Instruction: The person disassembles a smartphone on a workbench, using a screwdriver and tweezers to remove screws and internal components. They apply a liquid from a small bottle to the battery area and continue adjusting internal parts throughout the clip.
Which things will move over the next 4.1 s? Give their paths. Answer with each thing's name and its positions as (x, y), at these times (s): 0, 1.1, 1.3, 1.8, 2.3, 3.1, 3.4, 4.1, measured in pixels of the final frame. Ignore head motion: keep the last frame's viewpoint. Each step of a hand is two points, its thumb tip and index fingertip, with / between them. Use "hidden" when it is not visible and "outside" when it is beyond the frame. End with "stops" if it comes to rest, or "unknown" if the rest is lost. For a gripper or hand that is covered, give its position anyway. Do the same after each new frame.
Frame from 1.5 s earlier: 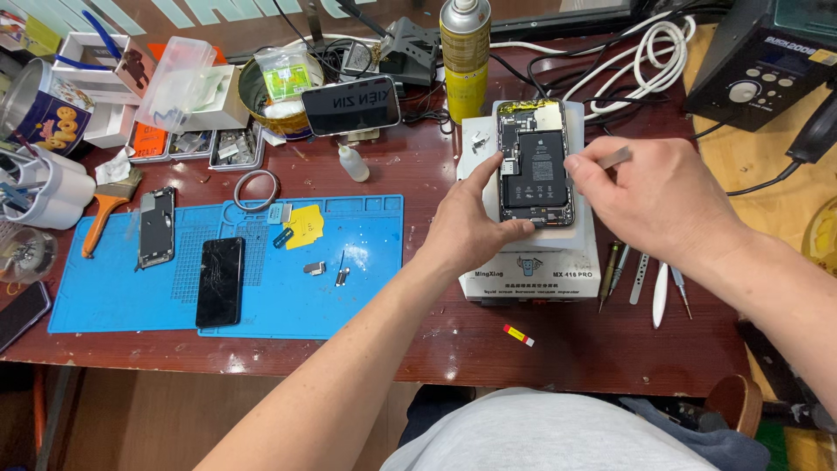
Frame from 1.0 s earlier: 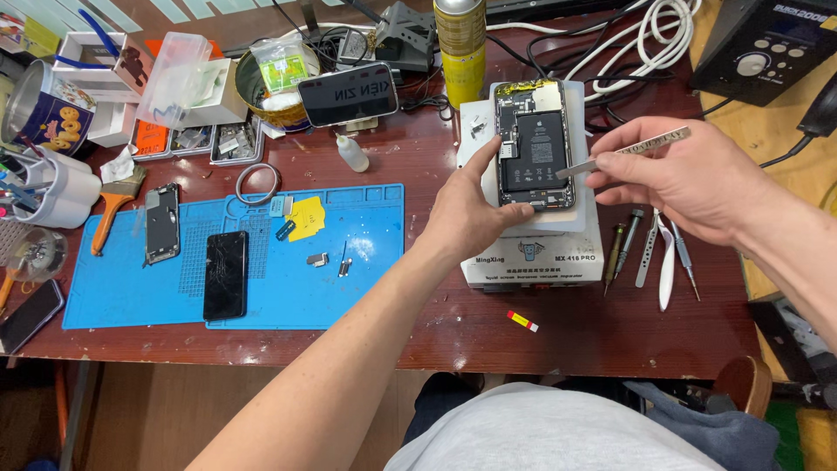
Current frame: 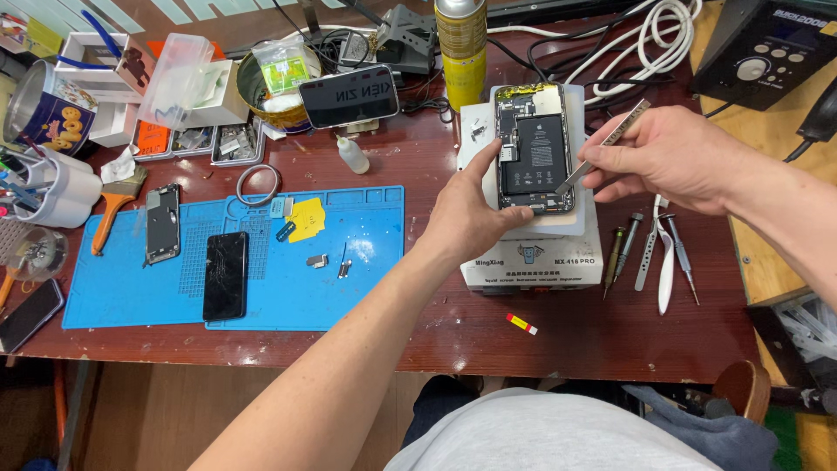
flat metal pry tool: (603, 147) (594, 161) (594, 163) (582, 162) (686, 145) hidden hidden (718, 235)
curved metal tweezers: (647, 255) (647, 255) (647, 255) (647, 255) (647, 255) (647, 255) (647, 255) (662, 168)
left hand: (530, 220)/(492, 141) (524, 223)/(494, 138) (525, 223)/(496, 138) (522, 222)/(518, 200) (517, 224)/(516, 208) (513, 211)/(510, 197) (500, 198)/(504, 190) (504, 205)/(504, 196)
right hand: (593, 148)/(580, 159) (581, 163)/(573, 172) (578, 167)/(570, 175) (565, 171)/(559, 178) (676, 145)/(673, 150) (675, 235)/(680, 231) (671, 235)/(684, 226) (665, 184)/(660, 176)

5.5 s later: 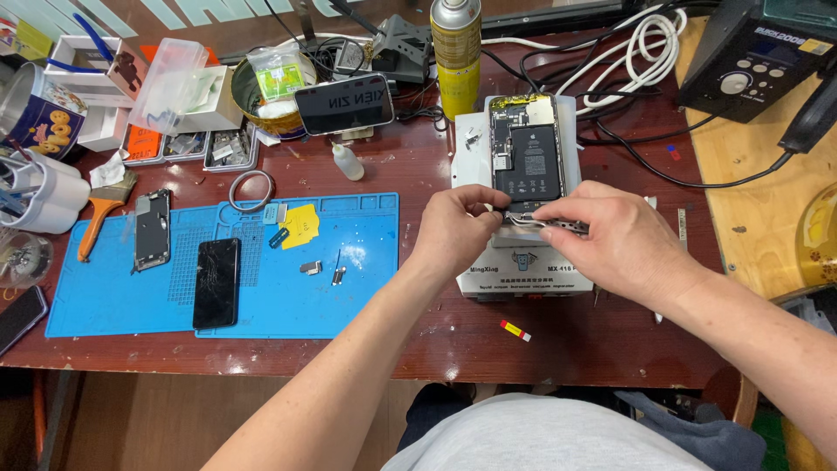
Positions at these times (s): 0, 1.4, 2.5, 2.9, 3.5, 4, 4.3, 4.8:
curved metal tweezers: (549, 224) (572, 215) (554, 223) (557, 223) (581, 214) (647, 194) (597, 198) (567, 204)
left hand: (498, 216)/(508, 206) (523, 209)/(512, 206) (495, 215)/(506, 206) (509, 221)/(509, 211) (506, 217)/(506, 209) (502, 216)/(505, 207) (507, 209)/(505, 206) (507, 210)/(507, 203)
right hand: (549, 235)/(542, 219) (566, 224)/(560, 208) (551, 236)/(545, 218) (551, 236)/(549, 222) (572, 224)/(567, 210) (637, 209)/(646, 201) (572, 204)/(569, 193) (546, 225)/(543, 203)

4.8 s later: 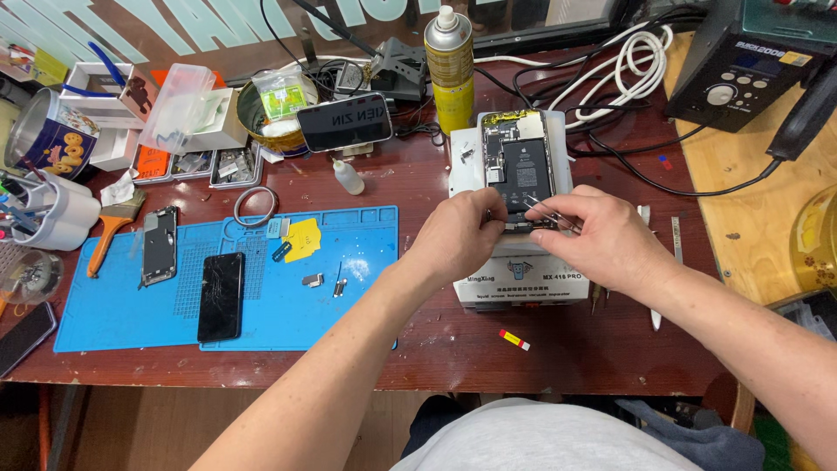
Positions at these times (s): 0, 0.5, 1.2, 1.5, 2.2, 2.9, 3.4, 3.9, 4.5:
curved metal tweezers: (555, 218) (547, 215) (550, 209) (547, 211) (541, 233) (538, 235) (546, 235) (549, 217) (520, 212)
left hand: (498, 224)/(497, 218) (495, 229)/(497, 223) (496, 236)/(499, 226) (499, 236)/(499, 228) (500, 232)/(498, 225) (499, 225)/(496, 224) (497, 226)/(497, 222) (475, 224)/(479, 207) (484, 233)/(474, 210)
right hand: (536, 239)/(533, 217) (533, 239)/(530, 224) (531, 238)/(535, 221) (531, 239)/(534, 224) (535, 249)/(529, 225) (534, 252)/(529, 227) (537, 251)/(530, 227) (533, 236)/(535, 209) (507, 237)/(507, 227)

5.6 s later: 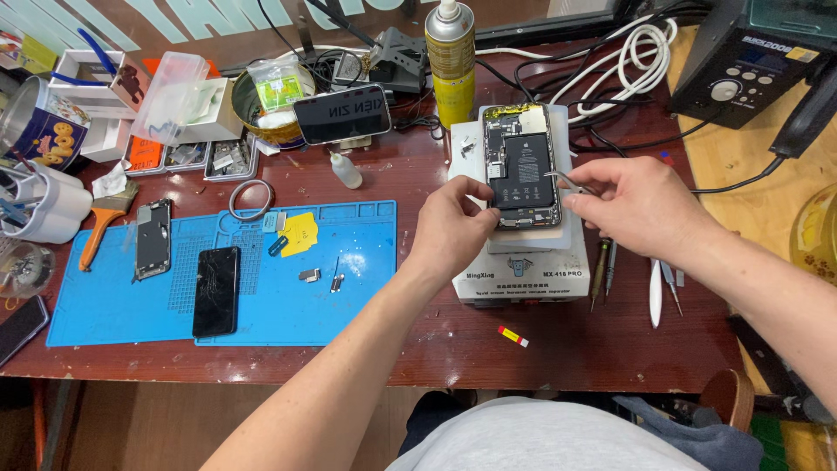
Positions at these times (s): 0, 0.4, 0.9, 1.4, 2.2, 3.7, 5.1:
curved metal tweezers: (575, 184) (590, 150) (635, 148) (590, 127) (663, 166) (656, 160) (674, 153)
small translucent squeeze bottle: (345, 171) (345, 171) (333, 148) (519, 123) (623, 201) (615, 209) (629, 206)
left hand: (495, 213)/(488, 199) (353, 183)/(335, 176) (350, 163)/(330, 157) (537, 136)/(518, 135) (517, 225)/(472, 181) (513, 231)/(468, 169) (512, 230)/(469, 168)
right hand: (571, 203)/(568, 183) (581, 165)/(572, 158) (613, 153)/(608, 153) (550, 154)/(546, 120) (624, 200)/(614, 182) (612, 196)/(605, 199) (631, 187)/(615, 193)

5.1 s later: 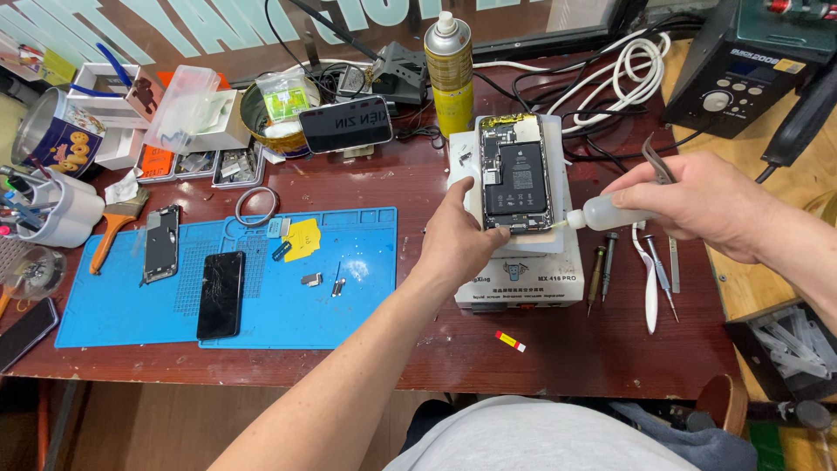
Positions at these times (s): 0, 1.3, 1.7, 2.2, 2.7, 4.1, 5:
curved metal tweezers: (658, 162) (630, 171) (618, 169) (600, 171) (596, 164) (598, 164) (501, 115)
small translucent squeeze bottle: (612, 212) (589, 216) (578, 214) (560, 213) (555, 208) (562, 205) (423, 144)
left hand: (504, 237)/(463, 178) (480, 236)/(464, 191) (479, 238)/(463, 191) (480, 236)/(464, 191) (480, 237)/(465, 192) (479, 236)/(464, 191) (435, 146)/(431, 142)
right hand: (617, 195)/(603, 202) (596, 206)/(587, 207) (581, 202)/(576, 207) (571, 205)/(563, 205) (562, 200)/(551, 198) (567, 197)/(563, 196) (508, 127)/(498, 138)

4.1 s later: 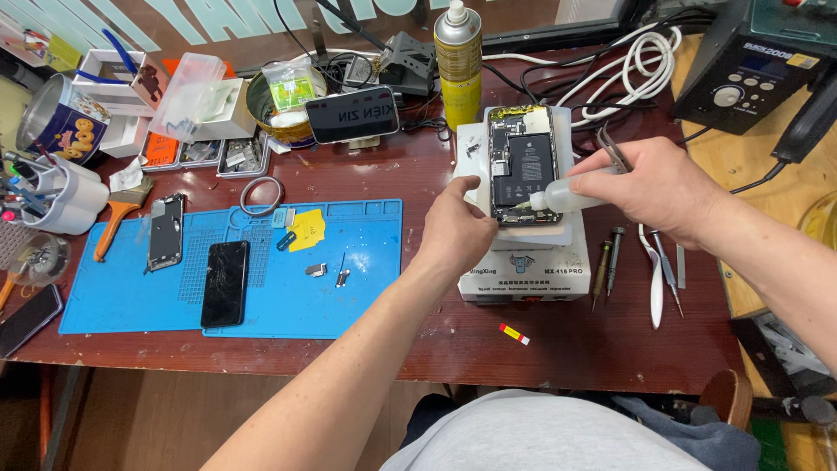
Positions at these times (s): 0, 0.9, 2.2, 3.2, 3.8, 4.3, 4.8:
opened smartphone with exposed battery: (524, 165) (524, 165) (524, 165) (537, 109) (527, 113) stops
curved metal tweezers: (613, 152) (518, 98) (631, 286) stops
small translucent squeeze bottle: (573, 195) (434, 130) (351, 164) stops
dark gray precision screwdriver: (613, 260) (613, 260) (613, 260) (613, 260) (613, 260) (626, 228) (638, 195)
left hand: (487, 226)/(472, 180) (445, 132)/(441, 128) (379, 185)/(378, 182) (523, 127)/(524, 137) (507, 131)/(522, 133) (502, 126)/(521, 132) (500, 129)/(518, 135)
right hand: (578, 187)/(574, 186) (522, 112)/(510, 124) (605, 175)/(605, 179) (580, 130)/(578, 113) (601, 270)/(624, 270) (609, 246)/(621, 248) (630, 217)/(648, 214)

